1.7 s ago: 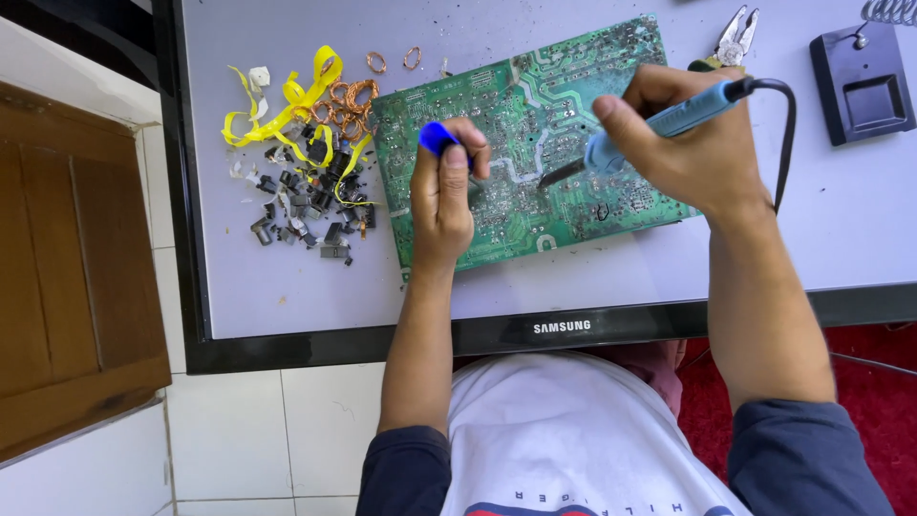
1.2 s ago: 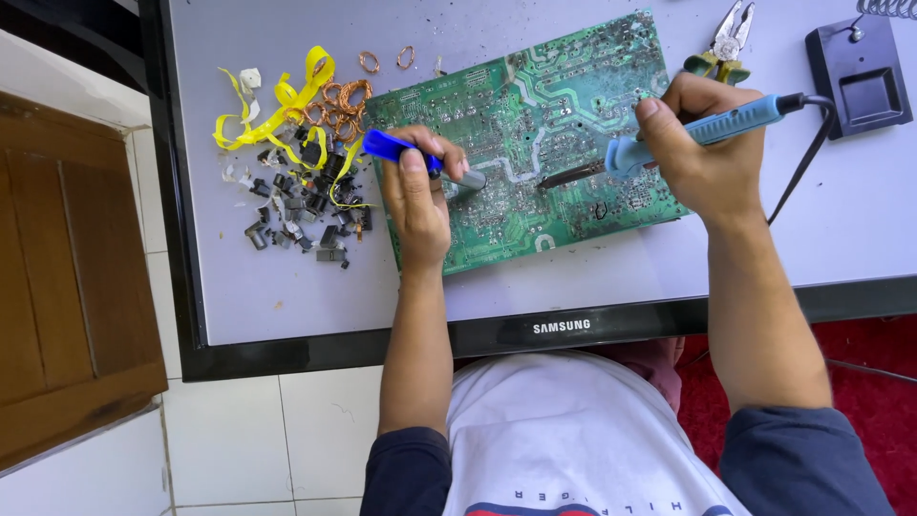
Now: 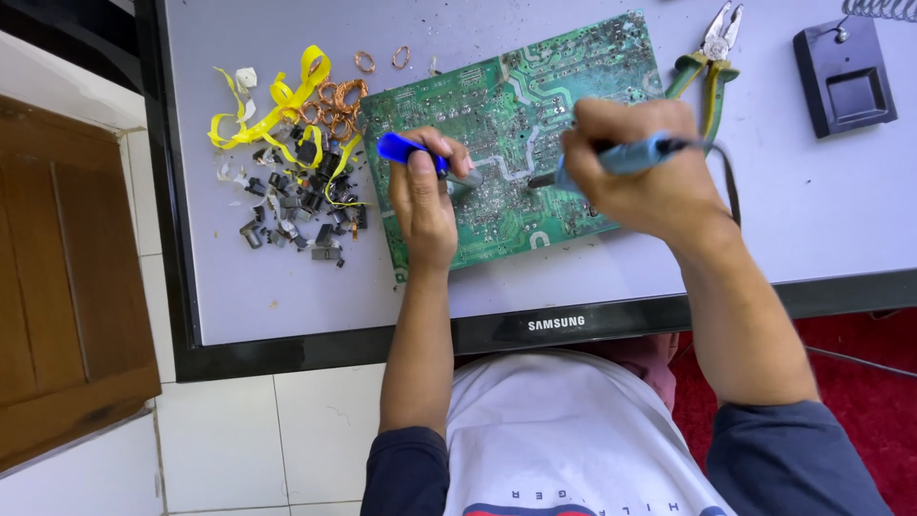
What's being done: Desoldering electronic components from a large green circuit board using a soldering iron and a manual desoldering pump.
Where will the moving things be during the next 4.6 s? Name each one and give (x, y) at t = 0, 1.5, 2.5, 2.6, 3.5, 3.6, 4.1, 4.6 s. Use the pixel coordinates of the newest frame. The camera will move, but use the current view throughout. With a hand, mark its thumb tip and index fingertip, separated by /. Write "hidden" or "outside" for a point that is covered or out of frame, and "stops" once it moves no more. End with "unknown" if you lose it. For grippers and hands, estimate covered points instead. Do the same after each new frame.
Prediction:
light blue soldering iron: (609, 162) (673, 167) (675, 156) (658, 170) (658, 171) (659, 167) (659, 177) (656, 175)
blue and grey desoldering pump: (430, 163) (478, 145) (448, 162) (452, 158) (449, 143) (450, 146) (447, 149) (443, 152)
left hand: (425, 157)/(447, 153) (508, 143)/(503, 130) (428, 152)/(472, 184) (439, 147)/(476, 181) (452, 140)/(477, 142) (450, 140)/(475, 143) (447, 145)/(472, 148) (436, 144)/(469, 149)
right hand: (579, 139)/(618, 162) (685, 121)/(702, 168) (693, 113)/(705, 155) (670, 128)/(690, 169) (670, 130)/(685, 170) (675, 127)/(690, 169) (673, 136)/(689, 174) (669, 135)/(675, 170)

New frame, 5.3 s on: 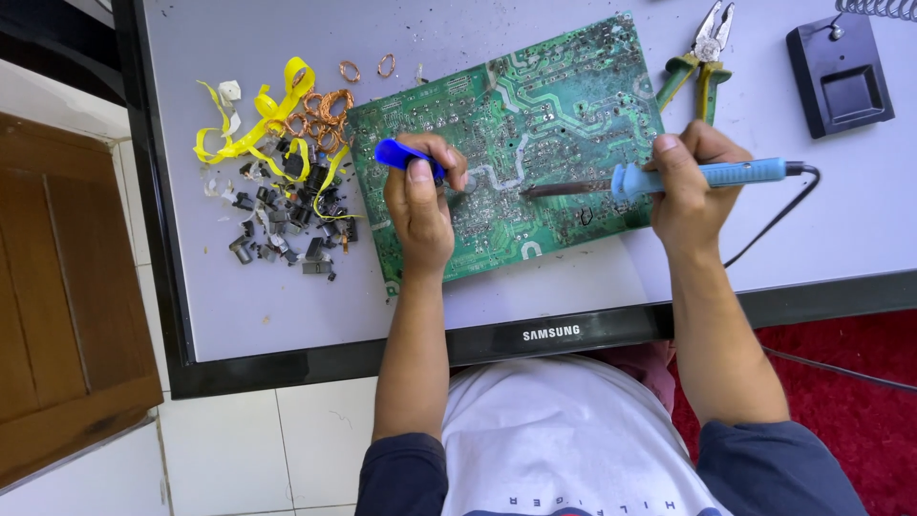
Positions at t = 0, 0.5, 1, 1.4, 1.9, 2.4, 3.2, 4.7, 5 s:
light blue soldering iron: (652, 181) (650, 180) (651, 179) (639, 182) (674, 178) (638, 185) (558, 168) (650, 185) (659, 181)
blue and grey desoldering pump: (427, 168) (422, 169) (421, 169) (420, 168) (421, 169) (425, 171) (414, 166) (467, 160) (431, 161)
left hand: (426, 162)/(450, 167) (418, 163)/(446, 167) (417, 165)/(445, 168) (410, 162)/(445, 162) (417, 165)/(447, 166) (420, 165)/(447, 168) (398, 157)/(431, 156) (494, 156)/(489, 144) (417, 165)/(446, 152)
right hand: (663, 135)/(674, 178) (655, 133)/(673, 180) (654, 130)/(670, 179) (639, 132)/(660, 187) (680, 125)/(701, 179) (634, 138)/(663, 190) (538, 150)/(566, 166) (654, 138)/(661, 184) (670, 135)/(676, 183)

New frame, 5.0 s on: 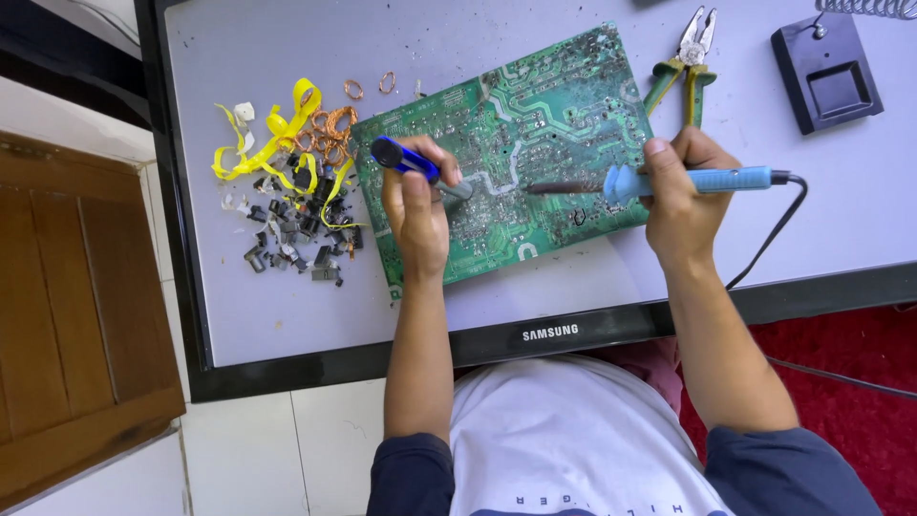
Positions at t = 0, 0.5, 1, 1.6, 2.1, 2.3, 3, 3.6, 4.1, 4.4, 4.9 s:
light blue soldering iron: (646, 182) (632, 182) (626, 173) (527, 183) (634, 158) (654, 160) (647, 191) (632, 192) (634, 206) (632, 214) (614, 218)
blue and grey desoldering pump: (424, 169) (440, 182) (438, 162) (398, 157) (433, 158) (446, 160) (438, 160) (421, 180) (423, 166) (405, 181) (417, 185)
left hand: (410, 173)/(439, 161) (419, 172)/(466, 199) (443, 161)/(472, 163) (414, 149)/(395, 126) (450, 151)/(436, 129) (461, 153)/(449, 131) (462, 155)/(454, 143) (370, 175)/(439, 197) (423, 165)/(451, 163) (387, 174)/(416, 176) (408, 182)/(435, 186)
right hand: (654, 137)/(663, 183) (637, 136)/(651, 182) (625, 127)/(645, 174) (509, 171)/(530, 182) (637, 111)/(648, 152) (675, 116)/(672, 156) (660, 147)/(660, 183) (648, 148)/(647, 191) (650, 161)/(647, 202) (661, 174)/(648, 209) (631, 177)/(629, 219)

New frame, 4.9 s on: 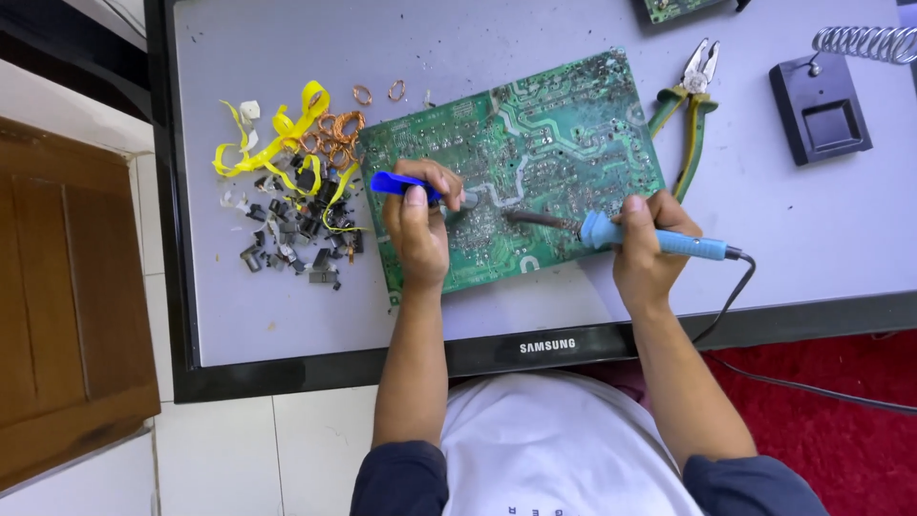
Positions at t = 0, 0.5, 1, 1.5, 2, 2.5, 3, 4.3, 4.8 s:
light blue soldering iron: (616, 234) (603, 248) (607, 256) (627, 220) (622, 224) (617, 231) (623, 220) (612, 162) (600, 166)
blue and grey desoldering pump: (427, 192) (430, 194) (426, 195) (424, 195) (419, 195) (421, 195) (420, 194) (417, 191) (387, 191)
left hand: (418, 188)/(444, 194) (426, 193)/(454, 198) (423, 192)/(452, 199) (418, 193)/(448, 198) (414, 192)/(445, 196) (417, 192)/(448, 197) (416, 192)/(447, 197) (412, 189)/(440, 193) (372, 185)/(397, 184)
right hand: (635, 194)/(631, 235) (623, 219)/(623, 264) (631, 221)/(630, 267) (653, 180)/(644, 220) (645, 183)/(639, 222) (644, 190)/(634, 228) (647, 177)/(645, 215) (627, 119)/(629, 159) (605, 121)/(615, 155)

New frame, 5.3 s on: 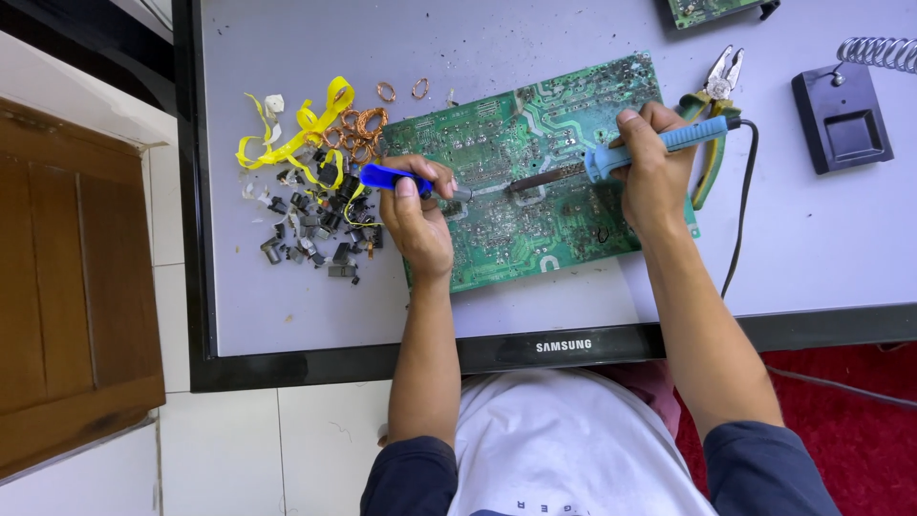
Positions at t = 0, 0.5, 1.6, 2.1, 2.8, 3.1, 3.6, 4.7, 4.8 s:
right hand: (626, 110)/(633, 146) (635, 113)/(638, 149) (643, 120)/(643, 156) (635, 121)/(640, 161) (626, 120)/(632, 161) (630, 120)/(637, 162) stops

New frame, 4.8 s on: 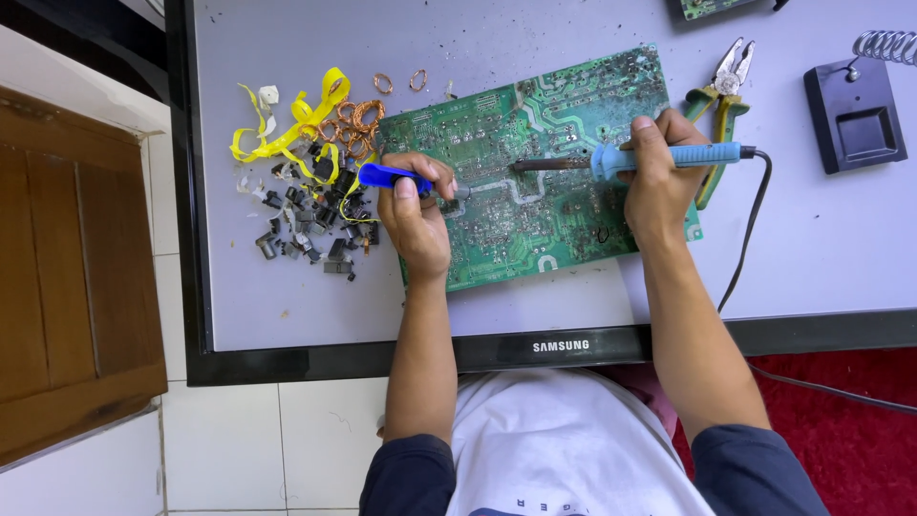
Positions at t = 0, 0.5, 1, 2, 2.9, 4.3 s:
right hand: (639, 114)/(643, 157) (604, 140)/(637, 180) (639, 125)/(658, 164) (625, 122)/(642, 160) (629, 130)/(648, 166) (637, 125)/(648, 164)

